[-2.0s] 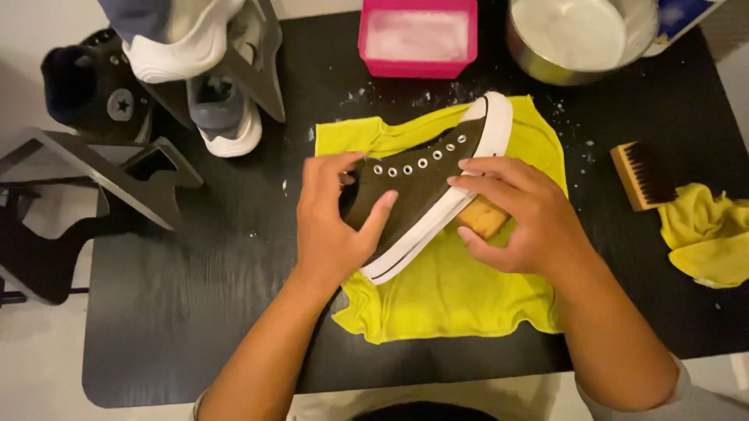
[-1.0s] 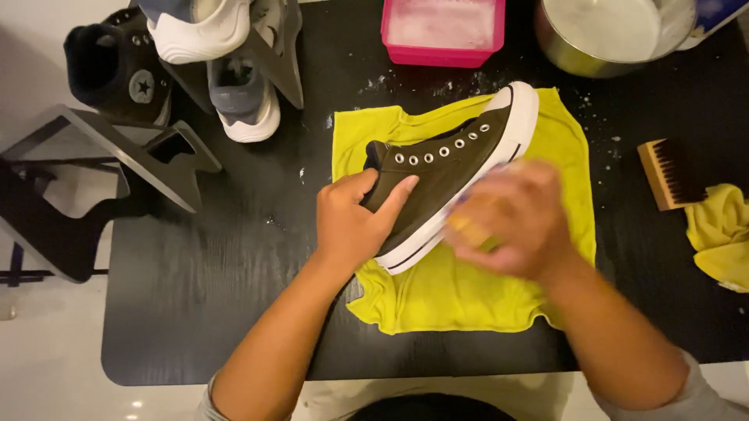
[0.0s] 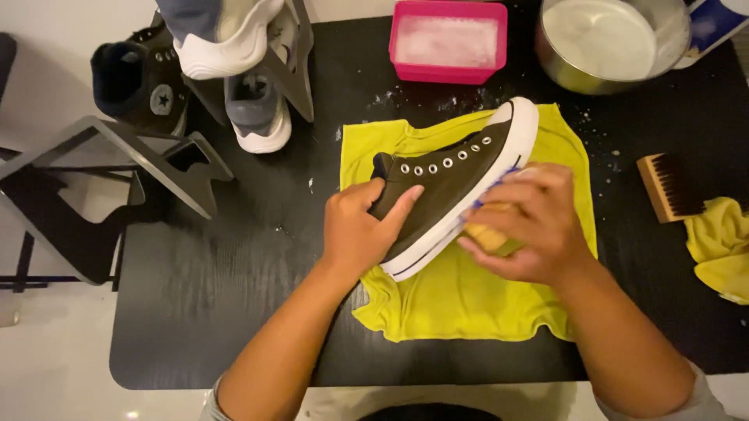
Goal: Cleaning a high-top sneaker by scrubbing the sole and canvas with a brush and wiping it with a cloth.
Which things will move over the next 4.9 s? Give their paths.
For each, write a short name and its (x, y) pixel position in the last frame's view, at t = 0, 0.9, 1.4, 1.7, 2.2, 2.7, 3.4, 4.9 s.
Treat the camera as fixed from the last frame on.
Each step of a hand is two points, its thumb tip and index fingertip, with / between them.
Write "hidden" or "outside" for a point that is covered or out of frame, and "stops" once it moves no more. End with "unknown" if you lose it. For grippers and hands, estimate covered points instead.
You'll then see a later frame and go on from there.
wooden brush with blue bristles: (495, 221) (526, 195) (504, 209) (535, 185) (512, 213) (481, 238) (535, 203) (521, 203)
right hand: (458, 236)/(470, 219) (488, 199)/(500, 184) (469, 214)/(482, 206) (499, 185)/(516, 169) (474, 220)/(489, 200) (448, 247)/(454, 232) (501, 199)/(518, 193) (485, 204)/(503, 194)

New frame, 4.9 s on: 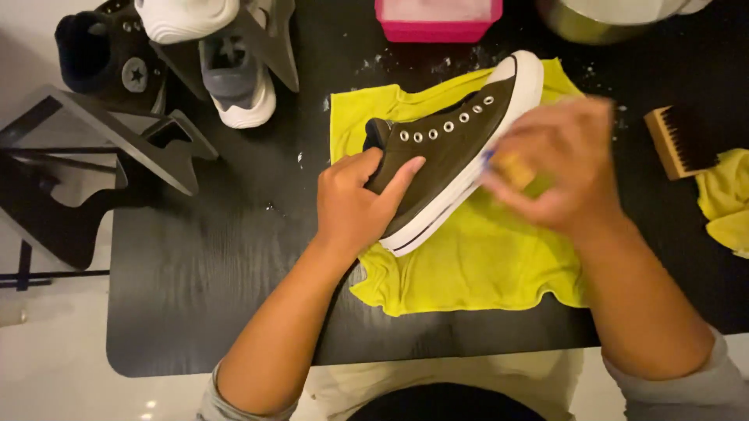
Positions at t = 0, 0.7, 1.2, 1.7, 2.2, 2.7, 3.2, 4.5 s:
wooden brush with blue bristles: (521, 163) (519, 163) (532, 155) (481, 201) (480, 199) (511, 165) (563, 119) (532, 148)
right hand: (483, 167)/(501, 154) (479, 172)/(498, 148) (494, 154)/(514, 141) (441, 219)/(461, 192) (442, 220)/(453, 197) (473, 179)/(493, 163) (529, 124)/(545, 101) (494, 155)/(516, 133)

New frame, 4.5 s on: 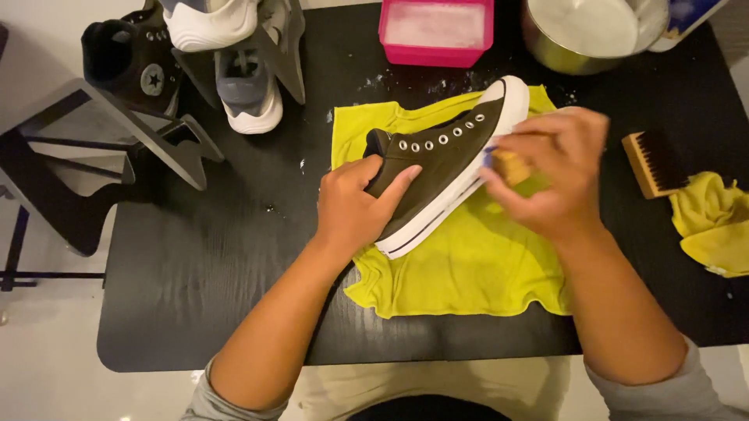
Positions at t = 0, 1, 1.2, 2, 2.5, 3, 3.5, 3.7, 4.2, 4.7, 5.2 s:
olive high-top sneaker: (444, 167) (443, 166) (443, 166) (443, 167) (442, 164) (443, 163) (441, 167) (444, 170) (445, 169) (436, 171) (424, 166)
wooden brush with blue bristles: (516, 159) (482, 200) (505, 171) (529, 149) (516, 160) (474, 200) (474, 201) (513, 159) (630, 128) (659, 222) (660, 229)
crumpled yellow cloth: (712, 223) (712, 223) (712, 223) (712, 223) (712, 223) (712, 223) (712, 223) (712, 223) (712, 223) (712, 223) (696, 206)
left hand: (415, 171)/(363, 195) (409, 168)/(382, 193) (409, 168)/(380, 192) (415, 170)/(360, 193) (412, 167)/(361, 194) (413, 167)/(362, 193) (412, 168)/(362, 194) (416, 169)/(365, 197) (412, 168)/(373, 195) (410, 165)/(377, 196) (394, 162)/(371, 194)
right hand: (482, 165)/(501, 145) (447, 223)/(454, 197) (471, 196)/(484, 162) (489, 164)/(512, 131) (474, 167)/(504, 138) (434, 221)/(446, 186) (438, 220)/(450, 189) (476, 177)/(505, 144) (650, 126)/(658, 118) (637, 235)/(706, 211) (709, 224)/outside

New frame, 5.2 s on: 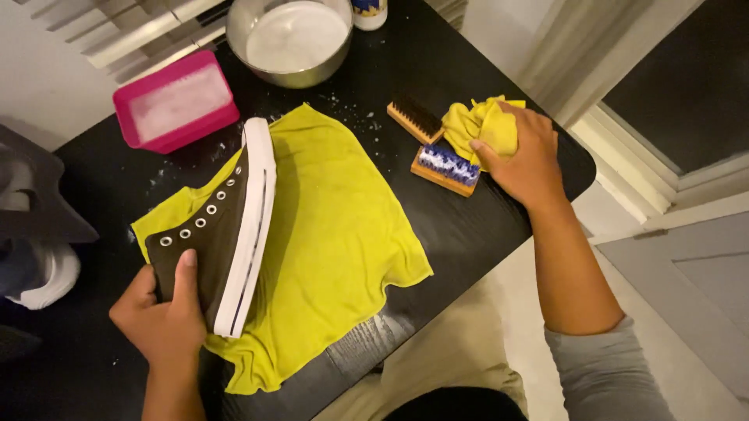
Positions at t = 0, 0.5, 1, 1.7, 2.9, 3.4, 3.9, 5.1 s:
olive high-top sneaker: (222, 236) (228, 235) (217, 244) (205, 244) (213, 245) (211, 241) (198, 238) (196, 236)
crumpled yellow cloth: (482, 126) (540, 111) (302, 134) (271, 257) (245, 164) (280, 150) (256, 312) (240, 318)
left hand: (186, 252)/(181, 293) (196, 255)/(167, 308) (194, 256)/(154, 310) (168, 253)/(172, 299) (174, 254)/(172, 297) (175, 251)/(148, 303) (143, 254)/(168, 292) (141, 252)/(164, 289)
right hand: (474, 145)/(498, 107) (545, 109)/(568, 100) (305, 150)/(256, 119) (253, 307)/(200, 300) (219, 230)/(199, 138) (280, 171)/(228, 140) (202, 371)/(190, 350) (198, 357)/(166, 327)

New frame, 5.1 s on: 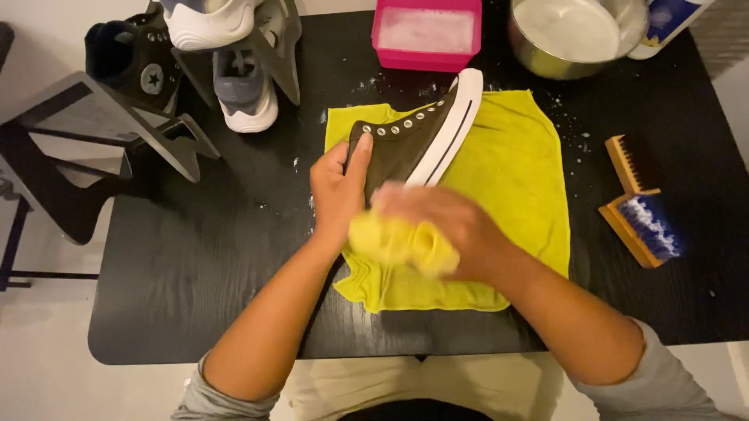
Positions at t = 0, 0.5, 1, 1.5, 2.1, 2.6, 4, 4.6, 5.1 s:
olive high-top sneaker: (411, 152) (411, 151) (422, 169) (416, 167) (414, 160) (424, 168) (431, 174) (425, 174) (405, 170)
wooden brush with blue bristles: (641, 229) (641, 229) (641, 229) (641, 229) (641, 229) (641, 229) (641, 229) (630, 212) (557, 99)
crumpled yellow cloth: (403, 241) (437, 192) (494, 126) (501, 144) (491, 206) (706, 199) (712, 231) stops
left hand: (364, 139)/(359, 179) (371, 140)/(363, 183) (391, 156)/(351, 187) (377, 146)/(369, 187) (370, 142)/(370, 178) (390, 161)/(349, 190) (392, 189)/(349, 202) (395, 231)/(397, 208) (392, 185)/(354, 204)
right hand: (386, 251)/(382, 211) (425, 197)/(422, 165) (488, 145)/(493, 99) (477, 147)/(496, 118) (477, 218)/(469, 190) (737, 180)/outside (625, 254)/(698, 240) (610, 220)/(649, 211) (580, 103)/(551, 69)

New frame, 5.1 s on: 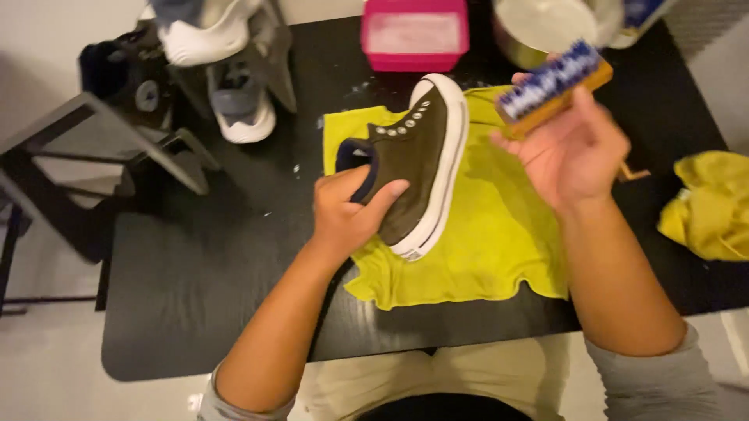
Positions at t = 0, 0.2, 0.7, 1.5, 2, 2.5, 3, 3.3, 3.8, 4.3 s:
olive high-top sneaker: (412, 167) (406, 161) (440, 166) (428, 177) (409, 166) (400, 158) (396, 160) (399, 158) (403, 168) (409, 173)
wooden brush with blue bristles: (552, 89) (520, 107) (521, 121) (528, 123) (543, 140) (504, 183) (459, 221) (464, 224) (487, 195) (490, 197)
left hand: (401, 182)/(364, 204) (409, 174)/(355, 200) (435, 266)/(410, 227) (431, 176)/(388, 201) (419, 161)/(382, 193) (414, 145)/(381, 181) (416, 153)/(385, 186) (410, 151)/(381, 186) (406, 169)/(376, 201) (401, 175)/(371, 206)
right hand: (576, 91)/(544, 61) (602, 87)/(516, 73) (576, 96)/(517, 96) (585, 104)/(525, 98) (561, 154)/(544, 123) (477, 207)/(488, 184) (427, 273)/(419, 252) (434, 272)/(424, 261) (456, 229)/(470, 192) (476, 224)/(478, 201)

